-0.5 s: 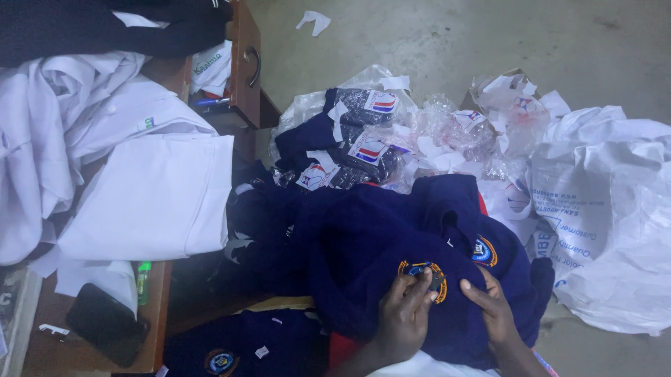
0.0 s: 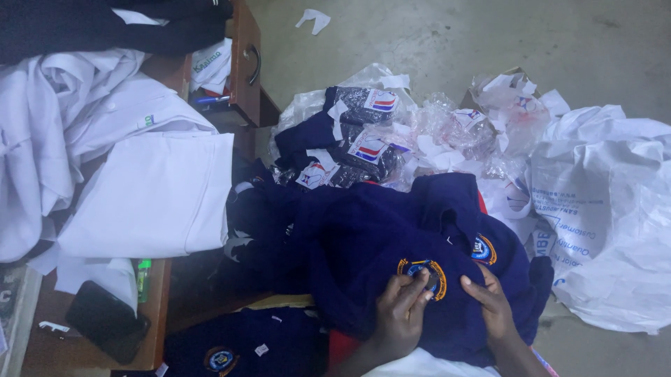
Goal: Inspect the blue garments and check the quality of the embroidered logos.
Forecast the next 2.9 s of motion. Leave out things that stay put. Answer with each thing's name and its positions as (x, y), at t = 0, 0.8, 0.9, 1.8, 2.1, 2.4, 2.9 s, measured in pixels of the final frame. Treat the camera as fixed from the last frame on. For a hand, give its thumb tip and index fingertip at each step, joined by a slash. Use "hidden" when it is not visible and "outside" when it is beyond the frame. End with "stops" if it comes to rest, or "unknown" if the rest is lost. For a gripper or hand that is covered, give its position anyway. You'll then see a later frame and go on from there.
left hand: (427, 293)/(426, 272) (425, 288)/(431, 269) (427, 293)/(434, 273) (426, 299)/(431, 278) (428, 295)/(435, 275) (433, 292)/(439, 271) (429, 289)/(440, 277)

